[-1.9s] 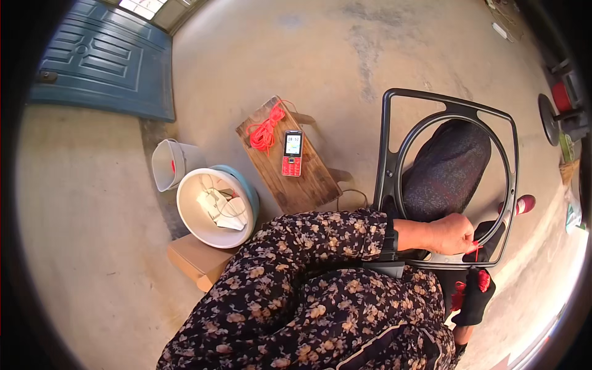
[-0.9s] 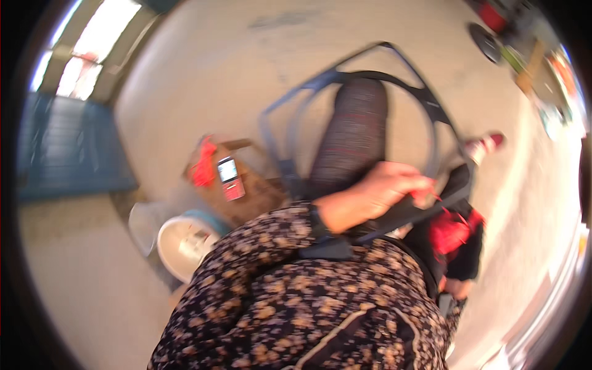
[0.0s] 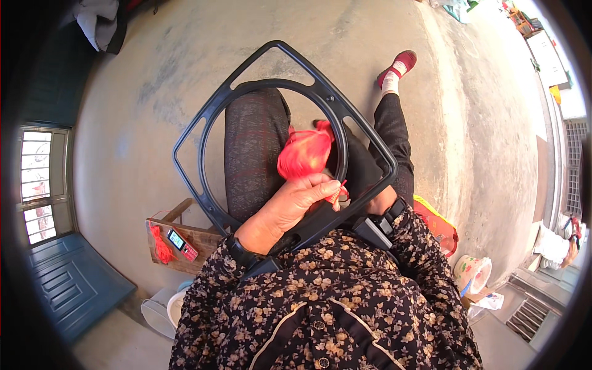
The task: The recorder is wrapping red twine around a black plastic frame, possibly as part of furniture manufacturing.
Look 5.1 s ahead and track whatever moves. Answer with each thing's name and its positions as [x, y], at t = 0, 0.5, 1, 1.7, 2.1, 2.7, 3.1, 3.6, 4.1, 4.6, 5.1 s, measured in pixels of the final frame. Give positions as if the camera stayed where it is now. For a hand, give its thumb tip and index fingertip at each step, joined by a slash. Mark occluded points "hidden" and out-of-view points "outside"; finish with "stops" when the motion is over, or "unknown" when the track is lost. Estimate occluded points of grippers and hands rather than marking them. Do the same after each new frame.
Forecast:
black plastic frame: [278, 153] [275, 153] [261, 157] [263, 157] [261, 155] [285, 151] [276, 153] [261, 156] [262, 155] [278, 153] [271, 154]
red twine bundle: [305, 153] [345, 168] [443, 190] [419, 188] [453, 184] [309, 143] [358, 172] [458, 189] [450, 194] [303, 149] [351, 162]
left hand: [337, 183]/[342, 191] [327, 179]/[334, 173] [312, 162]/[321, 169] [309, 161]/[314, 167] [306, 157]/[311, 166] [340, 181]/[350, 189] [329, 175]/[338, 176] [313, 163]/[319, 168] [311, 160]/[316, 166] [327, 168]/[337, 171] [327, 169]/[338, 167]
right hand: [342, 167]/[348, 127] [349, 139]/[324, 128] [457, 165]/[443, 158] [436, 160]/[420, 160] [458, 167]/[445, 162] [345, 182]/[344, 163] [351, 146]/[337, 139] [474, 170]/[463, 159] [463, 173]/[450, 167] [328, 155]/[326, 120] [356, 146]/[339, 128]

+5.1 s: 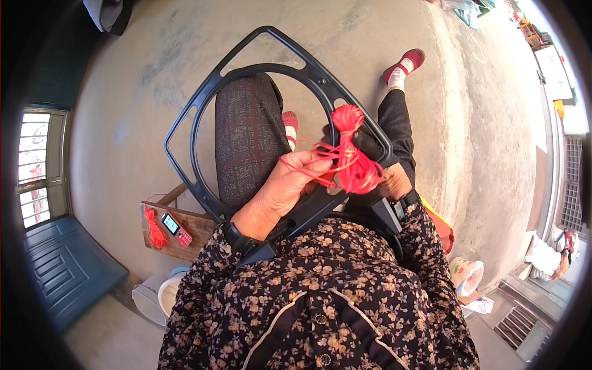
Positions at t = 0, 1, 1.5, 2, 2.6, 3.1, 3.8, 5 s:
red twine bundle: [352, 155] [445, 195] [301, 118] [345, 159] [457, 197] [385, 135] [348, 153] [309, 149]
left hand: [327, 161]/[337, 160] [317, 149]/[323, 156] [324, 158]/[329, 167] [317, 153]/[325, 161] [315, 147]/[322, 153] [323, 152]/[328, 156] [320, 150]/[329, 150] [331, 159]/[341, 159]
right hand: [357, 139]/[341, 121] [457, 178]/[442, 171] [356, 129]/[352, 118] [352, 134]/[329, 127] [481, 175]/[464, 167] [390, 133]/[394, 124] [354, 145]/[342, 133] [358, 170]/[348, 149]

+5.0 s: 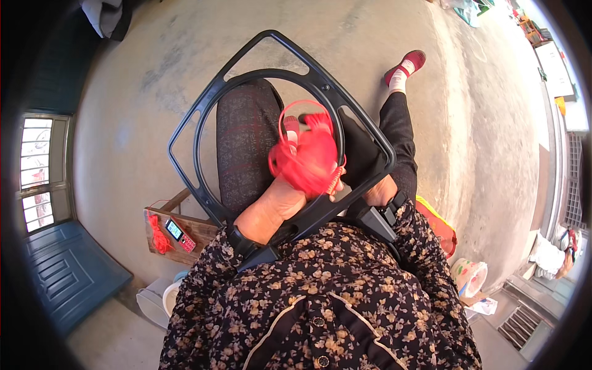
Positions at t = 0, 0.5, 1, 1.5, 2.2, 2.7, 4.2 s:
red twine bundle: [308, 155] [350, 162] [424, 177] [324, 120] [359, 149] [415, 183] [416, 188]
left hand: [329, 166]/[339, 165] [322, 159]/[328, 168] [319, 153]/[323, 159] [335, 163]/[346, 169] [321, 159]/[329, 165] [321, 152]/[326, 161] [323, 151]/[329, 159]
right hand: [358, 175]/[347, 154] [355, 147]/[346, 133] [423, 164]/[424, 157] [362, 162]/[359, 146] [377, 140]/[361, 137] [429, 157]/[412, 154] [439, 161]/[423, 157]

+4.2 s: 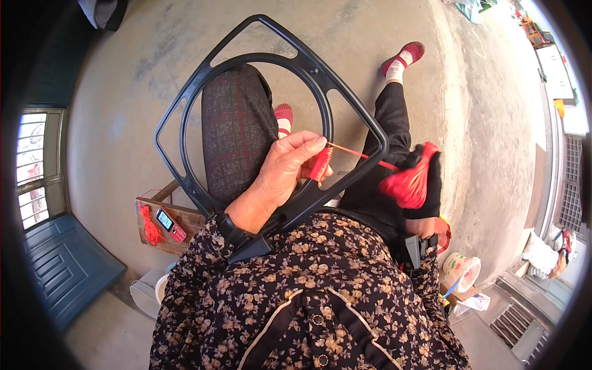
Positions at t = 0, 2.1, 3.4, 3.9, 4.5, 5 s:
red twine bundle: [412, 180] [405, 163] [433, 186] [299, 113] [341, 149] [438, 177]
left hand: [318, 139]/[324, 146] [319, 141]/[323, 149] [318, 138]/[324, 148] [326, 149]/[337, 155] [316, 147]/[326, 146] [323, 138]/[332, 148]
right hand: [436, 155]/[420, 150] [411, 141]/[411, 135] [447, 162]/[434, 157] [349, 159]/[342, 147] [356, 134]/[340, 118] [450, 157]/[433, 151]

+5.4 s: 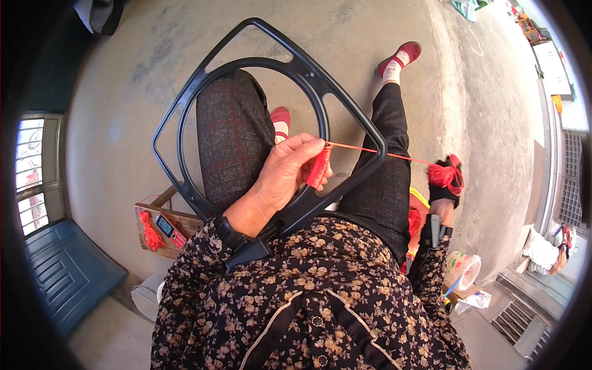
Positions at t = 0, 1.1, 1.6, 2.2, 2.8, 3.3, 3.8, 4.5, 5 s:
black plastic frame: [259, 135] [261, 142] [254, 141] [251, 143] [282, 140] [267, 141] [261, 140] [253, 138] [266, 130]
red twine bundle: [445, 176] [350, 167] [416, 174] [440, 199] [329, 127] [360, 173] [403, 166] [442, 195] [368, 171]
left hand: [316, 140]/[323, 149] [326, 165]/[331, 172] [314, 155]/[318, 161] [306, 149]/[312, 150] [342, 175]/[343, 183] [331, 166]/[335, 172] [319, 157]/[323, 165] [309, 132]/[315, 139] [336, 140]/[343, 148]
right hand: [446, 164]/[447, 160] [348, 150]/[325, 127] [436, 152]/[420, 147] [454, 176]/[446, 178] [375, 120]/[366, 110] [357, 170]/[345, 146] [405, 165]/[397, 152] [451, 181]/[443, 177] [353, 157]/[356, 138]

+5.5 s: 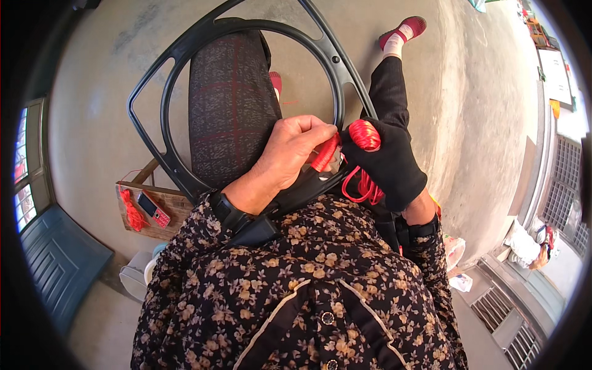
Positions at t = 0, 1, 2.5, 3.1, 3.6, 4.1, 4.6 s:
black plastic frame: [252, 102] [275, 113] [252, 112] [262, 114] [259, 117] [252, 118] [257, 114]
red twine bundle: [364, 159] [299, 92] [441, 178] [308, 138] [343, 163] [425, 156] [409, 149]
left hand: [331, 126]/[333, 138] [332, 139]/[339, 148] [317, 122]/[323, 132] [323, 153]/[335, 147] [325, 140]/[332, 144] [327, 133]/[335, 144] [321, 127]/[326, 137]
right hand: [346, 145]/[350, 133] [357, 162]/[352, 146] [459, 161]/[448, 153] [352, 175]/[343, 159] [346, 130]/[326, 115] [450, 139]/[431, 130] [428, 126]/[428, 117]

